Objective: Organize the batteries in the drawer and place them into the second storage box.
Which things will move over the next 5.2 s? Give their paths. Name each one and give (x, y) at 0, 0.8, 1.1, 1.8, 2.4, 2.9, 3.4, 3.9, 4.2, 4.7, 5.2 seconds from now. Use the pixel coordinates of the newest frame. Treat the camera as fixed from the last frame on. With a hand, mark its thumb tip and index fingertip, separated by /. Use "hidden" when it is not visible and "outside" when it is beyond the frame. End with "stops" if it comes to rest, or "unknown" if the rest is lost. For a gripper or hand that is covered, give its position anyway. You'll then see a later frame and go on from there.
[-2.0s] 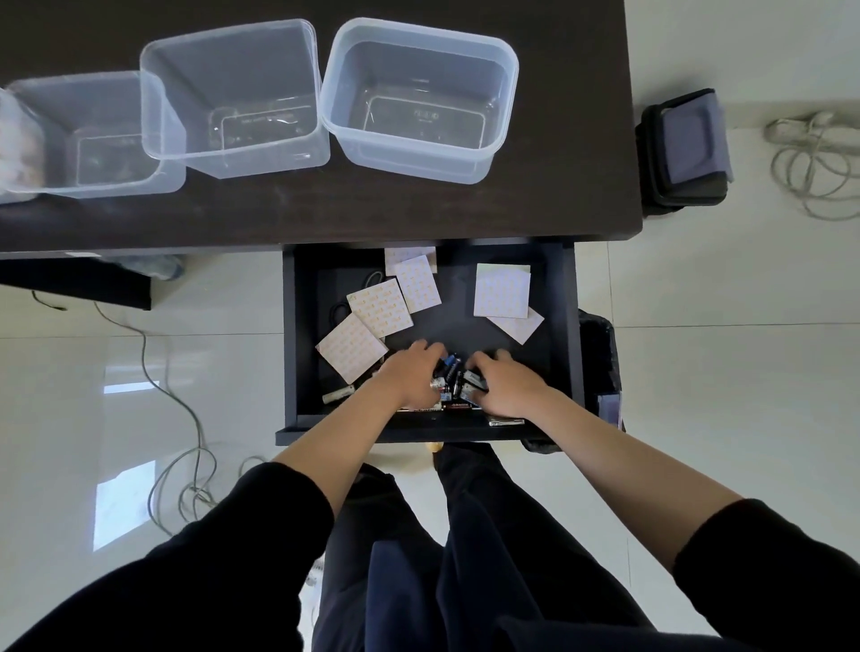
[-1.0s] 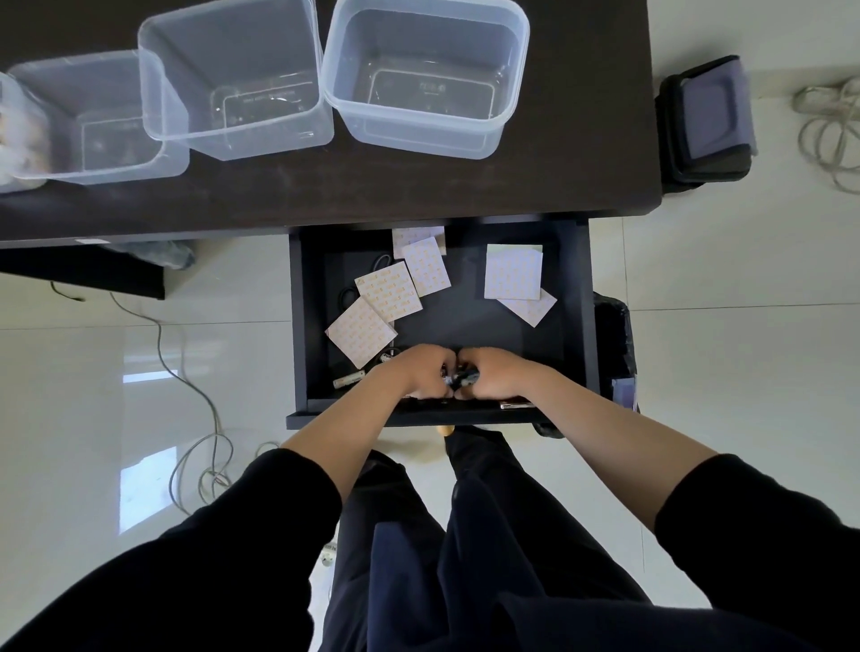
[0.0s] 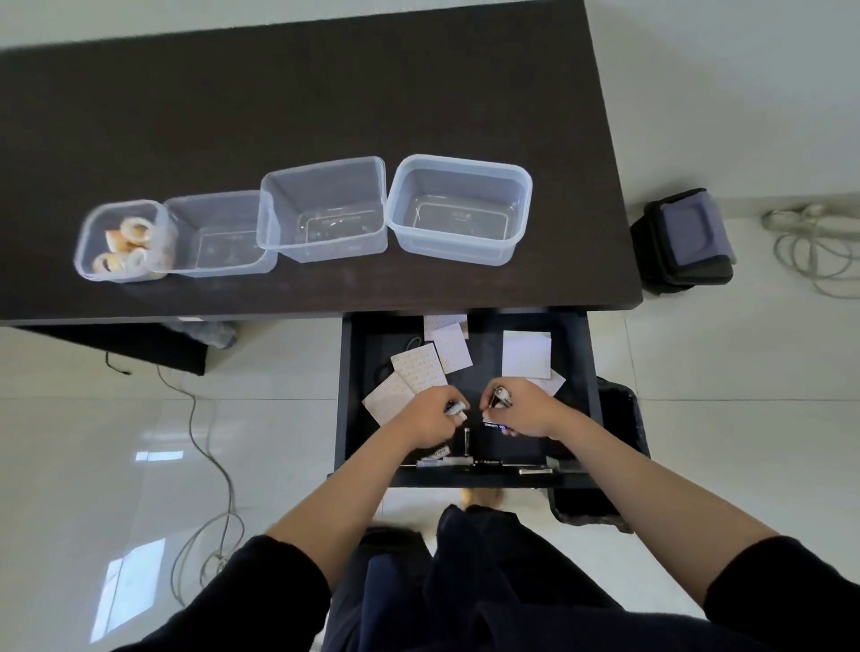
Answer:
handful of batteries: (456, 410) (158, 243) (170, 225) (202, 246) stops
handful of batteries: (499, 405) (195, 244) (198, 221) (226, 249) stops
black-handled scissors: hidden hidden hidden hidden (422, 443) (422, 443) (415, 435) (417, 433) (418, 430) (443, 375) (443, 381)
left hand: (457, 416)/(464, 406) (168, 245)/(174, 241) (181, 237)/(170, 239) (179, 229)/(198, 205) (318, 344)/(329, 330) (391, 445)/(389, 439) (390, 444)/(409, 409) (390, 421)/(413, 417) (394, 417)/(415, 412) (427, 357)/(442, 352) (397, 421)/(394, 425)
right hand: (487, 413)/(486, 411) (178, 249)/(181, 247) (182, 228)/(187, 224) (217, 233)/(212, 212) (343, 326)/(334, 321) (482, 426)/(474, 418) (470, 451)/(459, 428) (470, 449)/(461, 429) (471, 448)/(463, 429) (471, 448)/(464, 431) (459, 432)/(450, 414)

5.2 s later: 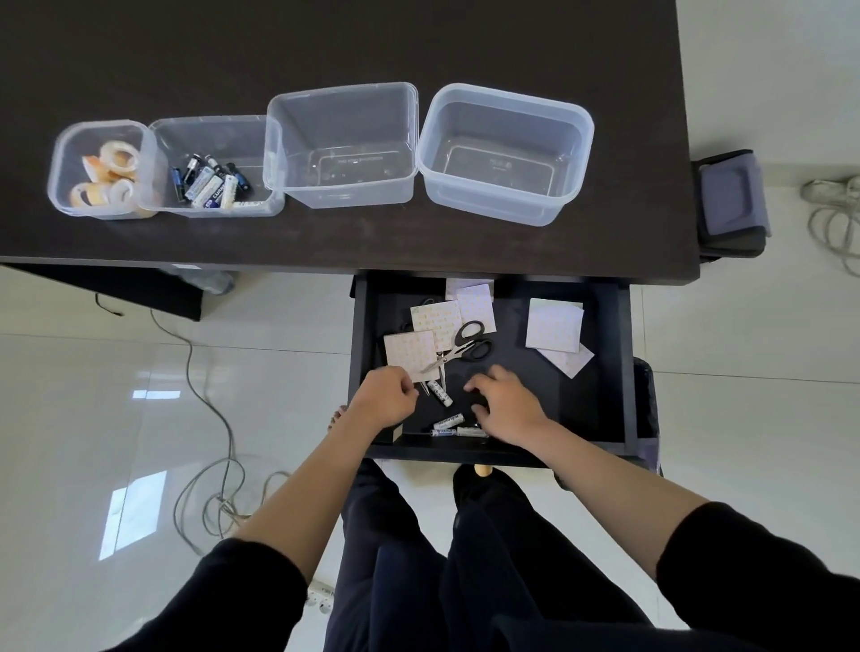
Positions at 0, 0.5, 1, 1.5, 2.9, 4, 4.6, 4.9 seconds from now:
handful of mostly white batteries: (443, 426) (434, 425) (436, 424) (458, 420) (455, 430) (252, 221) (208, 156) (207, 159)
handful of mostly white batteries: (474, 425) (462, 416) (482, 416) (484, 419) (495, 409) (297, 210) (228, 143) (244, 161)
left hand: (411, 390)/(408, 393) (412, 421)/(429, 413) (422, 420)/(427, 398) (455, 426)/(464, 404) (462, 438)/(465, 432) (251, 225)/(264, 224) (178, 164)/(206, 151) (176, 162)/(202, 142)
right hand: (476, 404)/(467, 384) (473, 413)/(463, 415) (497, 426)/(485, 411) (505, 432)/(479, 412) (495, 417)/(505, 424) (275, 213)/(293, 239) (199, 142)/(211, 158) (210, 150)/(225, 148)

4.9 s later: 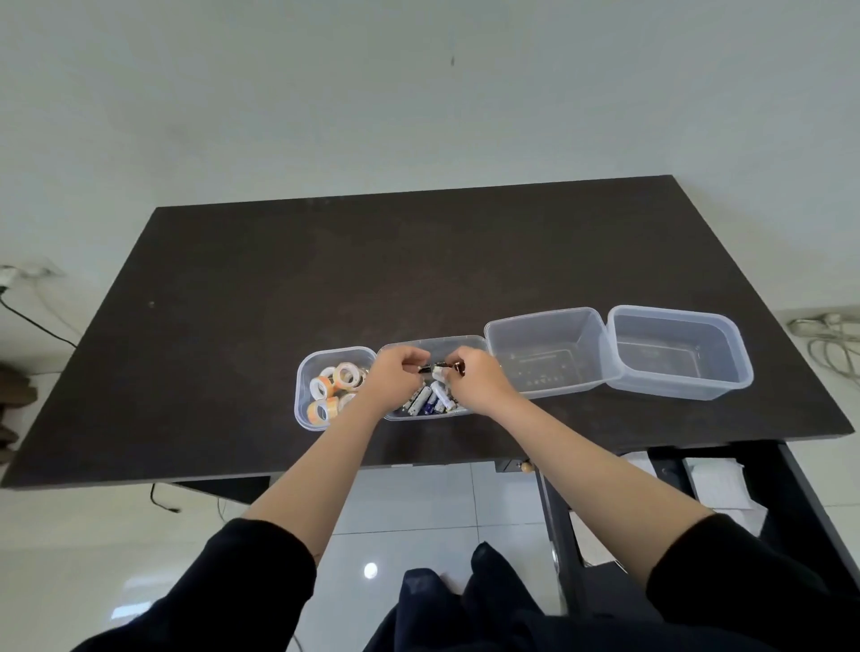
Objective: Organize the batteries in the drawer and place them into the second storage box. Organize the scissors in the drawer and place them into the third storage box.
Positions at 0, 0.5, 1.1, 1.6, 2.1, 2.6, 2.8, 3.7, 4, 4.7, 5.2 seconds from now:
handful of mostly white batteries: (421, 370) (419, 387) stops
black-handled scissors: (649, 522) (649, 522) (649, 522) (649, 522) (649, 522) (649, 522) (649, 522) (707, 591) (704, 578) (710, 573) (710, 548)
bunch of black-handled scissors: hidden hidden hidden hidden (597, 525) (598, 530) (598, 530) (616, 538) (618, 532) (622, 523) (638, 524)
square sticky note pad with pinkish backing: (590, 543) (590, 543) (590, 543) (590, 543) (582, 571) (632, 590) (647, 588) (670, 572) stops
green square sticky note pad: (604, 493) (604, 493) (604, 493) (625, 539) (636, 550) (642, 557) (647, 554) (702, 562) stops
yellow square sticky note pad: (718, 483) (718, 483) (718, 483) (703, 511) (731, 540) (736, 524) (737, 523) (755, 510) stops
small lilac sticky note pad: (638, 472) (638, 472) (638, 472) (674, 504) (719, 540) stops
small lilac sticky note pad: (632, 453) (632, 453) (632, 453) (651, 473) (669, 509) stops
left hand: (411, 378)/(424, 359) (481, 422)/(492, 410) (645, 523)/(611, 481) (669, 514)/(634, 465) (658, 582)/(612, 512) (655, 598)/(602, 532) (659, 577)/(606, 524) (615, 553)/(596, 531) (624, 535)/(602, 528) (617, 521)/(609, 523) (624, 521)/(622, 528)
right hand: (446, 367)/(447, 362) (524, 432)/(511, 424) (701, 523)/(681, 489) (702, 541)/(689, 483) (745, 589)/(736, 525) (736, 563)/(742, 498) (737, 560)/(739, 494) (724, 597)/(693, 553) (757, 601)/(720, 575) (729, 569)/(703, 550) (741, 561)/(722, 540)

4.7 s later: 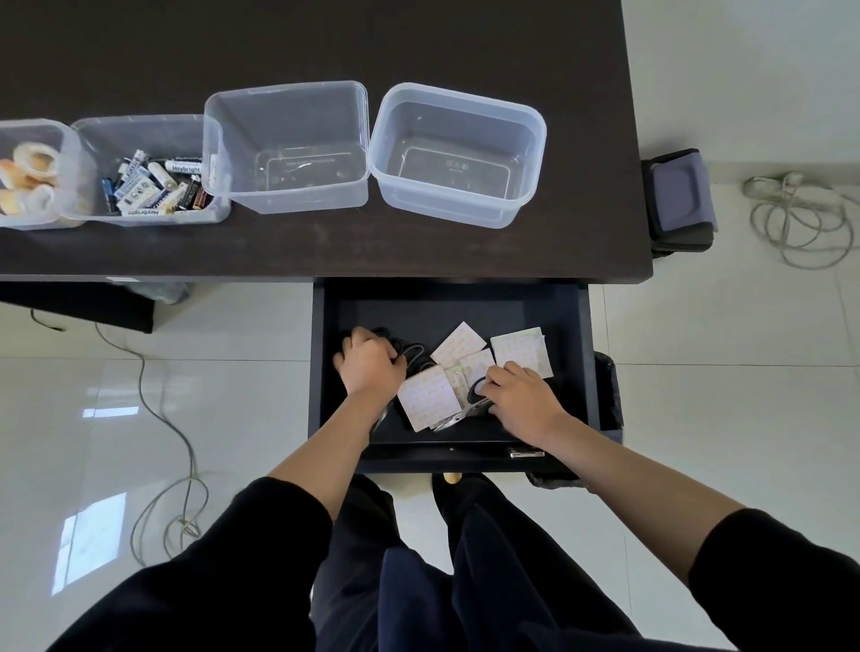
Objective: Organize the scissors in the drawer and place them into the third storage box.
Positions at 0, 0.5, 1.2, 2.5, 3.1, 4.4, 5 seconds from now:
black-handled scissors: (472, 406) (471, 384) (472, 386) (417, 227) (375, 186) (315, 158) (315, 158)
bunch of black-handled scissors: (402, 358) (405, 357) (409, 361) (289, 140) (336, 159) (320, 172) (320, 172)
left hand: (400, 356)/(394, 357) (397, 356)/(391, 361) (405, 393)/(408, 353) (253, 190)/(266, 122) (289, 142)/(329, 117) (317, 229)/(312, 161) (430, 394)/(424, 363)
right hand: (494, 404)/(480, 387) (500, 397)/(491, 378) (492, 387)/(482, 366) (428, 247)/(431, 212) (376, 209)/(382, 176) (363, 219)/(365, 205) (497, 379)/(491, 361)

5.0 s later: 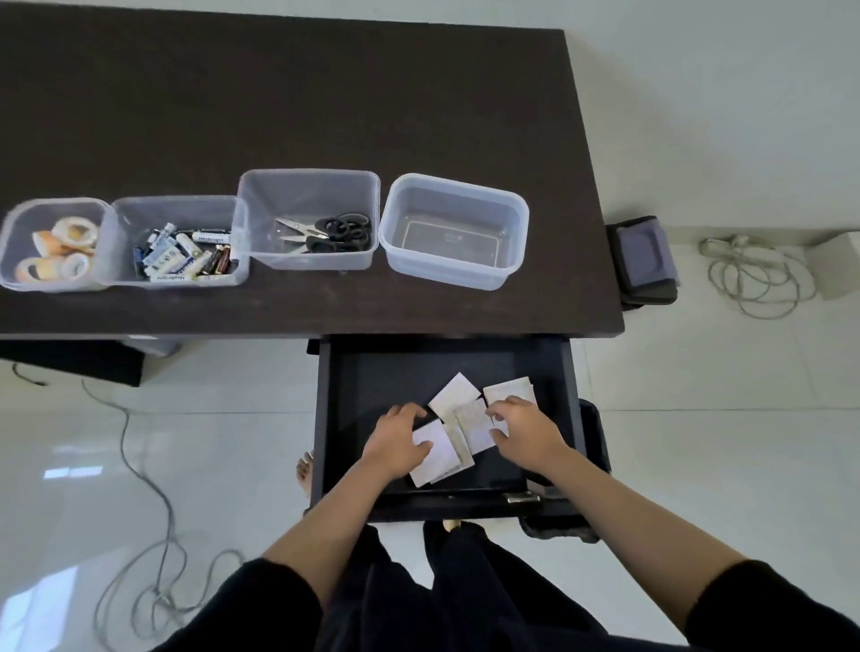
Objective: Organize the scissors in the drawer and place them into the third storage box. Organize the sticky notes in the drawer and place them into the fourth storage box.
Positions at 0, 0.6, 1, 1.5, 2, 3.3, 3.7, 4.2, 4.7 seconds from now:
square sticky note pad with pinkish backing: (433, 453) (438, 471) (428, 453) (419, 424) (425, 370) (441, 415) (440, 417) (446, 414) (435, 406)
green square sticky note pad: (458, 446) (449, 450) (461, 418) (437, 401) (448, 402) (443, 385) (443, 383) (447, 381) (437, 374)
left hand: (430, 443)/(423, 414) (421, 472)/(430, 458) (418, 443)/(407, 421) (414, 442)/(406, 408) (417, 412)/(430, 370) (458, 423)/(420, 377) (420, 406)/(410, 393) (421, 415)/(419, 399) (415, 412)/(409, 393)
right hand: (493, 427)/(486, 410) (461, 457)/(466, 451) (470, 412)/(471, 406) (459, 413)/(453, 406) (459, 411)/(465, 394) (461, 387)/(461, 376) (461, 389)/(462, 378) (462, 389)/(462, 369) (446, 396)/(449, 358)

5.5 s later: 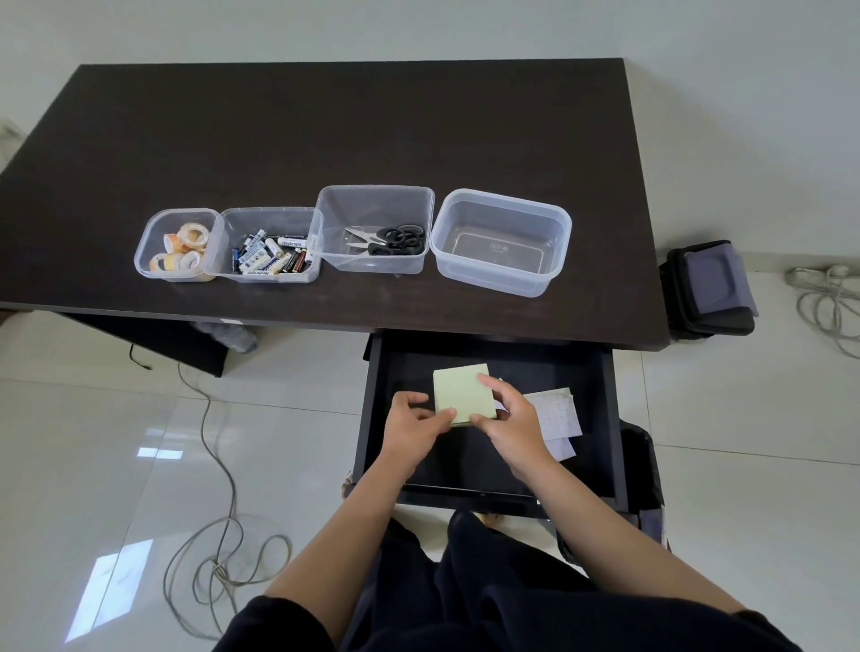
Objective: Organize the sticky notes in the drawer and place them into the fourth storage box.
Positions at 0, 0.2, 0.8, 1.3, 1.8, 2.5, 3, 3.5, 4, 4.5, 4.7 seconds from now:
square sticky note pad with pinkish backing: (462, 421) (463, 435) (453, 455) (457, 464) (481, 456) (469, 418) (475, 423) (476, 439) (467, 460) stops
green square sticky note pad: (464, 394) (464, 411) (455, 427) (458, 435) (484, 427) (464, 405) (467, 410) (466, 427) (464, 454) stops
yellow square sticky note pad: (554, 414) (554, 414) (547, 411) (542, 416) (542, 395) (502, 399) (500, 404) (493, 412) (475, 428) stops
small lilac sticky note pad: (560, 449) (560, 449) (560, 449) (560, 449) (560, 449) (560, 449) (560, 449) (560, 449) (550, 424) (547, 424) (549, 403)
left hand: (453, 409)/(428, 395) (450, 439)/(441, 400) (436, 454)/(442, 414) (439, 463)/(446, 423) (465, 452)/(473, 414) (473, 434)/(469, 393) (480, 436)/(469, 410) (479, 423)/(459, 409) (452, 443)/(453, 425) (447, 450)/(445, 425) (447, 449)/(447, 425)
right hand: (473, 418)/(476, 378) (471, 435)/(474, 397) (547, 418)/(541, 386) (537, 418)/(542, 406) (538, 404)/(545, 398) (509, 404)/(525, 384) (505, 406)/(518, 385) (493, 417)/(509, 400) (532, 424)/(542, 410) (537, 443)/(542, 406) (533, 419)/(549, 375)

